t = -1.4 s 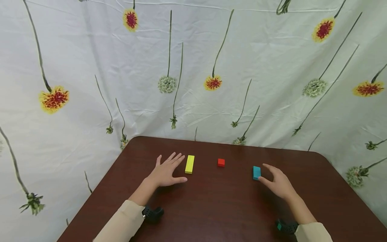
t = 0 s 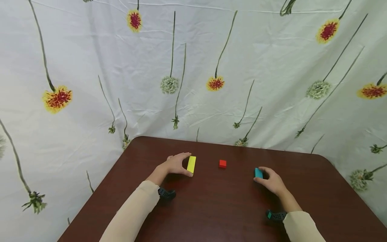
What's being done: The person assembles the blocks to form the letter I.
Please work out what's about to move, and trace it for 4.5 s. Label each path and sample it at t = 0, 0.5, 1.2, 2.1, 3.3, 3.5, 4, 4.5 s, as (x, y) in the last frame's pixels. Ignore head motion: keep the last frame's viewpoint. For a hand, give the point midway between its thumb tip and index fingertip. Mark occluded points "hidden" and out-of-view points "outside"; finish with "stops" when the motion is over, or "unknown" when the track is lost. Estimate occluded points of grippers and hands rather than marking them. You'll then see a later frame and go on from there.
long yellow block: (192, 165) (191, 165) (191, 164) (191, 163) (205, 164) (207, 166) (214, 171) (219, 176)
left hand: (185, 163) (186, 163) (186, 164) (185, 162) (200, 164) (202, 167) (208, 171) (213, 176)

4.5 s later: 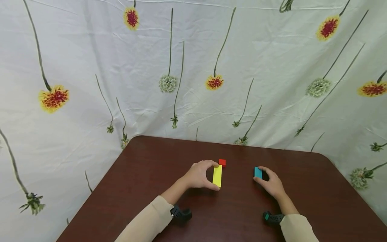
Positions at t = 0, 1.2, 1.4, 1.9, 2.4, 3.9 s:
long yellow block: (218, 175) (221, 186) (221, 186) (221, 188) (221, 190) (220, 191)
left hand: (212, 176) (215, 186) (216, 186) (216, 187) (216, 190) (215, 187)

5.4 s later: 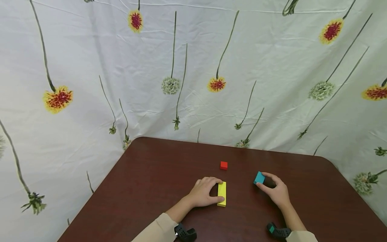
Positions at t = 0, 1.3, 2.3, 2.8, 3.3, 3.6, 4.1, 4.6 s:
blue rectangular block: (259, 179) (246, 183) (238, 189) (234, 195) (231, 201) (228, 206) (224, 211) (221, 215)
right hand: (252, 177) (238, 181) (229, 188) (225, 194) (222, 201) (219, 205) (214, 211) (211, 215)

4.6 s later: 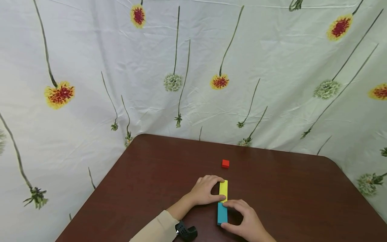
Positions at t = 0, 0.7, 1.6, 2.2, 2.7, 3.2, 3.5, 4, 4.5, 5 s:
right hand: (213, 213) (212, 216) (212, 214) (212, 212) (211, 212) (216, 206) (216, 201) stops

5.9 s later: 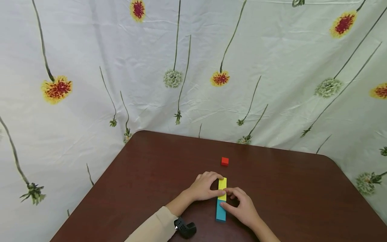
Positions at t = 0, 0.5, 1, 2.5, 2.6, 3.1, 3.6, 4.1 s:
left hand: (217, 184) (217, 176) (217, 162) (218, 160) (217, 160) (216, 161) (216, 165) (216, 167)

